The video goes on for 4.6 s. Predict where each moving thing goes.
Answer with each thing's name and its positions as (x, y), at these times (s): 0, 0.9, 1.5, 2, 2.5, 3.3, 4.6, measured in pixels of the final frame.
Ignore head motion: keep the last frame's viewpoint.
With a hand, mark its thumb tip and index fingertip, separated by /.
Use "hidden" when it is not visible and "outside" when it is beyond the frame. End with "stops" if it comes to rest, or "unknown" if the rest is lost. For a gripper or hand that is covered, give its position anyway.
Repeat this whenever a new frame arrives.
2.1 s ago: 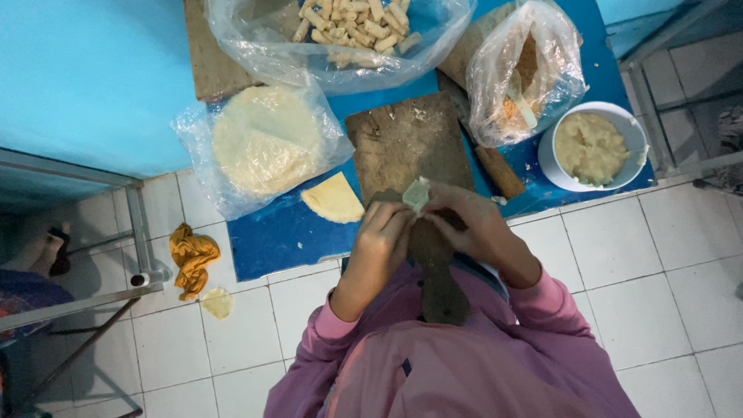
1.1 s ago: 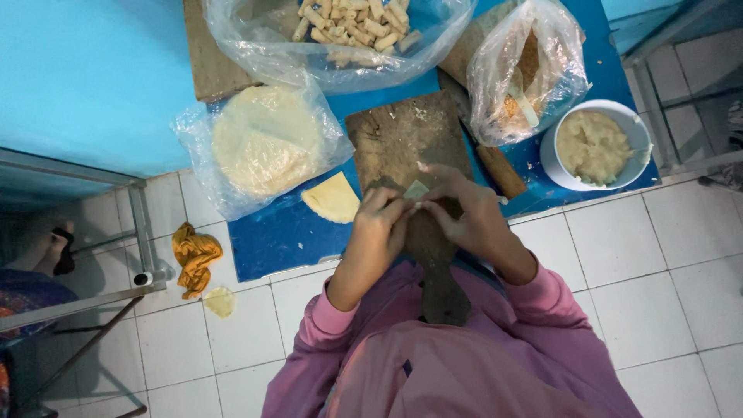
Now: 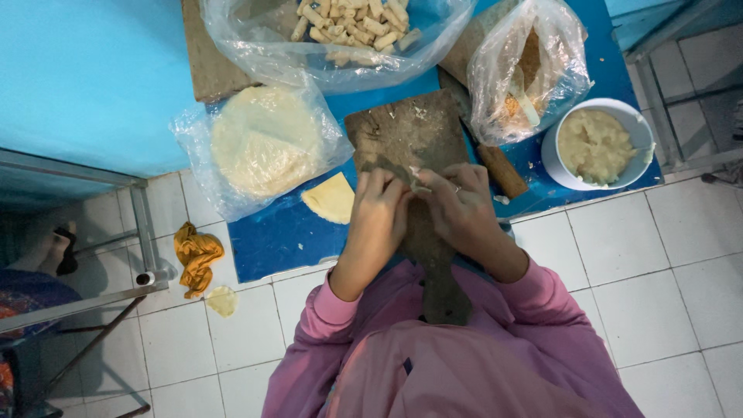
small rolled pastry: (416, 189) (411, 199) (407, 198) (403, 14) hidden hidden hidden
stack of triangular pastry wrappers: (330, 199) (330, 199) (330, 199) (338, 203) (347, 207) (394, 205) (365, 210)
left hand: (406, 196)/(404, 188) (420, 207)/(401, 175) (367, 200)/(361, 199) (339, 202)/(320, 186) (354, 204)/(337, 202) (396, 210)/(389, 200) (356, 208)/(356, 203)
right hand: (426, 194)/(418, 173) (428, 204)/(424, 154) (421, 199)/(404, 151) (438, 75)/outside (406, 199)/(411, 174) (418, 203)/(437, 156) (453, 152)/(443, 116)

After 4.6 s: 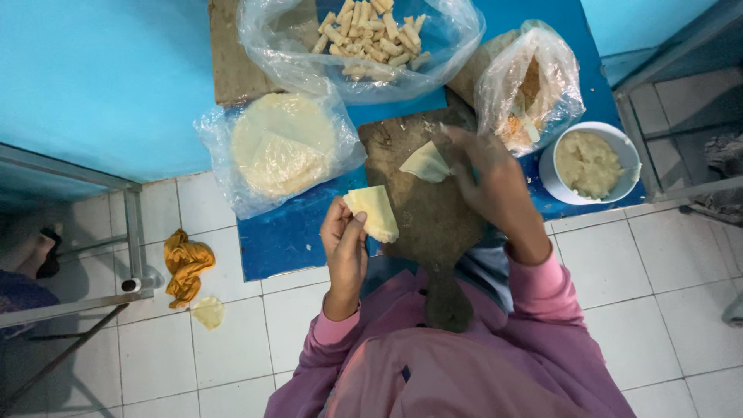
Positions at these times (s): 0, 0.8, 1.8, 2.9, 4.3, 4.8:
stack of triangular pastry wrappers: (374, 212) (385, 210) (381, 208) (388, 224) (355, 227) (356, 228)
thin triangular pastry wrapper: hidden hidden hidden (410, 217) (416, 171) (418, 168)
left hand: (362, 214)/(363, 208) (378, 217)/(373, 210) (377, 213)/(372, 202) (378, 233)/(374, 203) (336, 236)/(346, 205) (337, 235)/(347, 203)
right hand: (457, 164)/(449, 129) (422, 190)/(427, 161) (402, 234)/(412, 195) (427, 214)/(429, 178) (431, 188)/(428, 168) (437, 160)/(438, 127)

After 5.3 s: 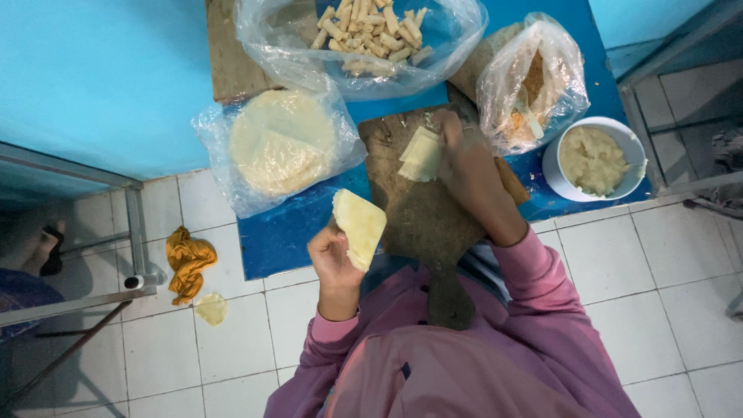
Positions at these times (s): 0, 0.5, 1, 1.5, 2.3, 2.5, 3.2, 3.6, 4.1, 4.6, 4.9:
stack of triangular pastry wrappers: (359, 226) (383, 217) (384, 218) (374, 231) (352, 230) (354, 230) (388, 223) (378, 236) (365, 233) (373, 231) (392, 224)
thin triangular pastry wrapper: hidden hidden hidden (417, 212) (423, 158) (425, 159) (428, 161) (428, 161) hidden hidden hidden
thin triangular pastry wrapper: hidden hidden hidden hidden hidden hidden hidden (425, 209) (425, 162) (426, 168) (432, 169)
left hand: (340, 234)/(349, 201) (385, 239)/(374, 218) (388, 236)/(375, 215) (353, 236)/(368, 202) (331, 236)/(341, 205) (334, 237)/(343, 202) (390, 234)/(380, 222) (362, 235)/(354, 221) (349, 233)/(340, 223) (358, 231)/(353, 219) (388, 235)/(381, 218)
right hand: (444, 138)/(440, 117) (390, 241)/(405, 208) (403, 232)/(412, 203) (434, 207)/(433, 175) (438, 171)/(437, 152) (439, 174)/(436, 157) (401, 235)/(411, 207) (445, 197)/(448, 168) (439, 174)/(438, 156) (431, 190)/(430, 161) (398, 249)/(412, 211)

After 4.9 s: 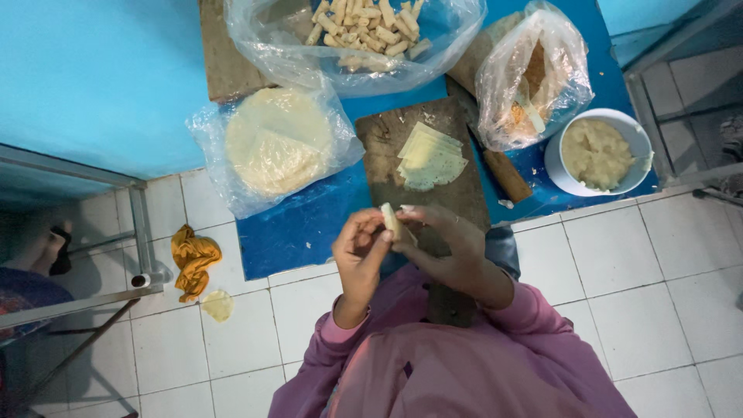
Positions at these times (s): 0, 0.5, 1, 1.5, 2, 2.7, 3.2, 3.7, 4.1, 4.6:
stack of triangular pastry wrappers: (391, 222) (393, 218) (366, 234) (351, 232) (359, 231) (400, 212) (405, 223) (391, 231) (362, 230) (367, 230)
thin triangular pastry wrapper: hidden hidden (425, 211) (427, 168) (429, 175) (434, 174) (434, 174) (434, 174) hidden hidden
thin triangular pastry wrapper: hidden hidden hidden hidden hidden hidden hidden (428, 216) (430, 176) (430, 180)
left hand: (388, 233)/(381, 215) (407, 241)/(389, 214) (343, 233)/(350, 201) (334, 233)/(336, 200) (344, 234)/(342, 199) (401, 234)/(394, 212) (415, 244)/(397, 215) (374, 229)/(377, 203) (346, 230)/(345, 200) (351, 231)/(350, 203)
right hand: (397, 247)/(411, 209) (408, 234)/(419, 205) (449, 204)/(458, 157) (444, 183)/(451, 162) (441, 199)/(443, 174) (410, 243)/(431, 204) (417, 241)/(427, 189) (455, 205)/(457, 171) (462, 171)/(463, 158) (449, 200)/(446, 190)

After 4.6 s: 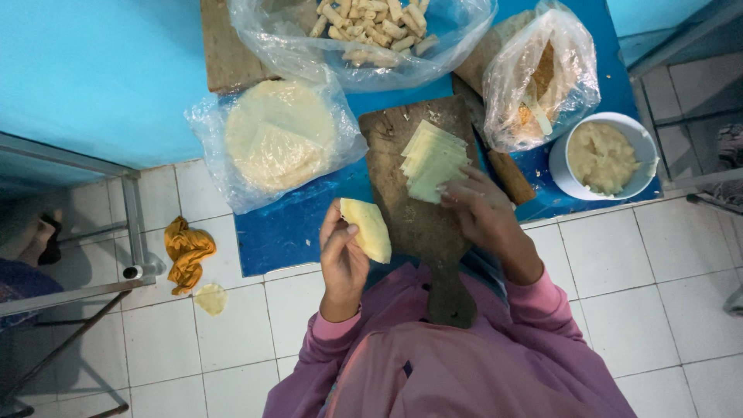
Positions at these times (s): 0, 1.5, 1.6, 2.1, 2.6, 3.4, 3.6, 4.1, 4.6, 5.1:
stack of triangular pastry wrappers: (367, 229) (390, 225) (392, 219) (392, 217) (402, 218) (405, 224) (402, 219) (378, 229) (364, 227) (376, 227)
thin triangular pastry wrapper: hidden hidden hidden hidden hidden hidden hidden (437, 221) (431, 186) (435, 193)
left hand: (351, 229)/(351, 200) (384, 224)/(377, 212) (390, 229)/(384, 216) (396, 236)/(387, 219) (411, 242)/(392, 216) (419, 251)/(396, 211) (411, 241)/(392, 206) (365, 231)/(363, 200) (352, 233)/(345, 202) (365, 235)/(356, 203)
right hand: (450, 200)/(448, 190) (403, 245)/(420, 207) (394, 252)/(414, 220) (405, 246)/(421, 213) (417, 232)/(427, 202) (419, 230)/(429, 196) (415, 238)/(422, 204) (453, 212)/(463, 175) (446, 199)/(444, 184) (448, 221)/(451, 201)

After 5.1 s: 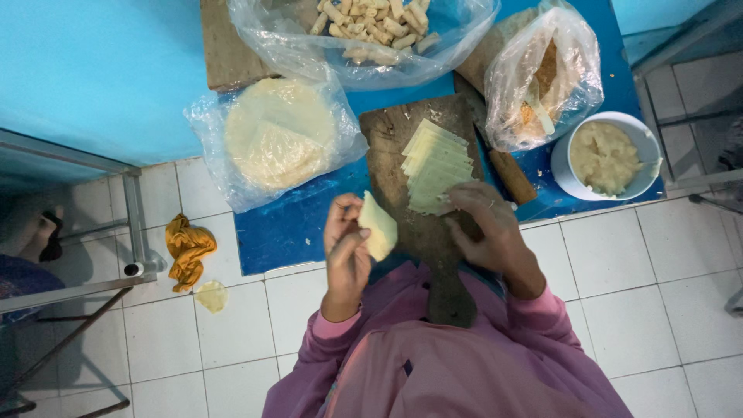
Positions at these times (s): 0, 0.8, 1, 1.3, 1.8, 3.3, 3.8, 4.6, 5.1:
stack of triangular pastry wrappers: (376, 226) (400, 227) (382, 228) (373, 226) (380, 225) (365, 218) (404, 233) (437, 221) (446, 223)
thin triangular pastry wrapper: hidden (431, 216) (472, 184) (434, 188) (435, 199) hidden hidden hidden hidden
left hand: (365, 234)/(356, 202) (394, 231)/(388, 219) (371, 227)/(362, 211) (362, 228)/(351, 212) (368, 227)/(361, 212) (349, 220)/(348, 214) (402, 242)/(385, 243) (429, 233)/(424, 206) (432, 228)/(418, 201)
right hand: (448, 221)/(452, 201) (452, 215)/(462, 182) (495, 183)/(525, 159) (450, 200)/(454, 189) (444, 218)/(448, 206) (452, 217)/(450, 209) (442, 257)/(455, 221) (454, 226)/(465, 194) (575, 207)/(592, 192)

